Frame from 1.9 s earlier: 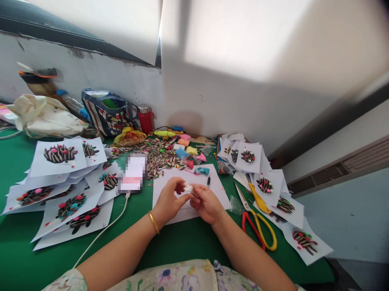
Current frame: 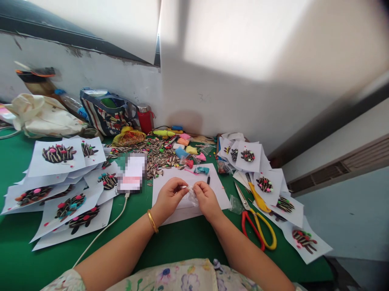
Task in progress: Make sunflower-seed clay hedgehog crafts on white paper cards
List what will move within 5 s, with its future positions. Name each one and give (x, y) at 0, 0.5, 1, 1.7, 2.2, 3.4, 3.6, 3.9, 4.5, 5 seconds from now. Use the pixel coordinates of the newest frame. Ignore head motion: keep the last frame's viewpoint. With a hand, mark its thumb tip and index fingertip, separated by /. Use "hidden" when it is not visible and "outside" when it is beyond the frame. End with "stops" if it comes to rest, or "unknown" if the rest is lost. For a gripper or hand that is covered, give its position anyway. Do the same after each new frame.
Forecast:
small clear plastic clay wrapper: (193, 195) (190, 189) (189, 193) (191, 188) (191, 185) (188, 190) (188, 187) (189, 187) (191, 188) (191, 190)
left hand: (188, 189)/(187, 187) (188, 187)/(187, 184) (186, 185)/(186, 188) (180, 179)/(179, 182) (181, 182)/(181, 184) (185, 184)/(185, 187) (184, 182)/(185, 186) (184, 183)/(186, 184) (186, 185)/(184, 186) (188, 189)/(186, 188)
right hand: (195, 185)/(194, 191) (188, 192)/(191, 190) (191, 191)/(189, 193) (190, 188)/(190, 187) (193, 186)/(193, 183) (194, 195)/(191, 190) (195, 193)/(188, 186) (195, 191)/(190, 185) (192, 189)/(192, 193) (189, 192)/(194, 199)

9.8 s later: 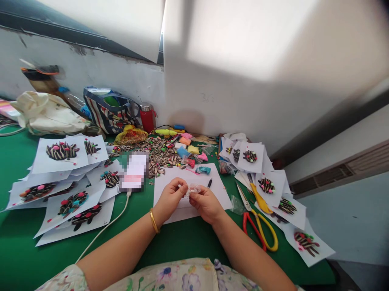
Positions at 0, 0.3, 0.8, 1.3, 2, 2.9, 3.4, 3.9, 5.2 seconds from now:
small clear plastic clay wrapper: (193, 190) (189, 192) (189, 188) (190, 185) (202, 182) (235, 186) stops
small piece of white clay: hidden (185, 188) (185, 185) (183, 181) (180, 176) (183, 190) (188, 187) (195, 182) (185, 183)
left hand: (188, 185)/(186, 190) (186, 183)/(185, 189) (183, 180)/(188, 182) (184, 182)/(186, 182) (180, 178)/(180, 174) (186, 184)/(186, 172) (189, 184)/(188, 190) (186, 181)/(192, 183) (186, 181)/(187, 182)
right hand: (190, 193)/(190, 192) (190, 194)/(189, 191) (194, 188)/(192, 189) (194, 187)/(190, 187) (199, 182)/(200, 183) (183, 197)/(185, 194) (189, 190)/(191, 187) (198, 182)/(195, 179) (195, 188)/(191, 182)

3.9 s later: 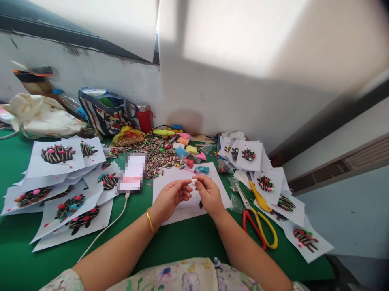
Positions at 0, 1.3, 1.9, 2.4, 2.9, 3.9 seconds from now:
small piece of white clay: (193, 182) (184, 183) (192, 184) (187, 187) (189, 185) hidden
left hand: (184, 182)/(191, 183) (184, 182)/(185, 183) (179, 178)/(184, 177) (177, 177)/(182, 175) (185, 183)/(189, 178) (166, 174)/(190, 174)
right hand: (196, 182)/(193, 179) (194, 188)/(189, 183) (194, 186)/(192, 184) (189, 191)/(186, 188) (192, 187)/(192, 185) (165, 225)/(172, 185)

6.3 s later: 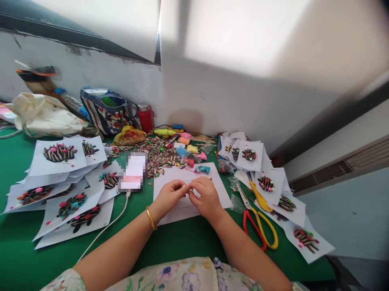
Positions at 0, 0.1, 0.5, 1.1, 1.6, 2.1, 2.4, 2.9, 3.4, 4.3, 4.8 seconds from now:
small piece of white clay: (188, 188) (188, 188) (183, 179) (188, 185) (183, 181) (183, 180) (188, 186) (188, 188) (185, 185) (175, 190) (169, 193)
left hand: (191, 187)/(189, 191) (190, 186)/(188, 190) (184, 180)/(184, 174) (188, 183)/(188, 185) (185, 180)/(184, 177) (182, 179)/(185, 178) (188, 184)/(188, 188) (187, 185)/(189, 190) (184, 180)/(192, 188) (159, 170)/(182, 170) (155, 170)/(179, 167)
right hand: (190, 190)/(187, 189) (191, 189)/(188, 189) (200, 179)/(196, 174) (193, 185)/(192, 183) (202, 180)/(199, 177) (202, 180)/(197, 174) (190, 189)/(187, 184) (188, 190)/(184, 185) (190, 188)/(188, 185) (164, 222)/(163, 193) (168, 213)/(167, 192)

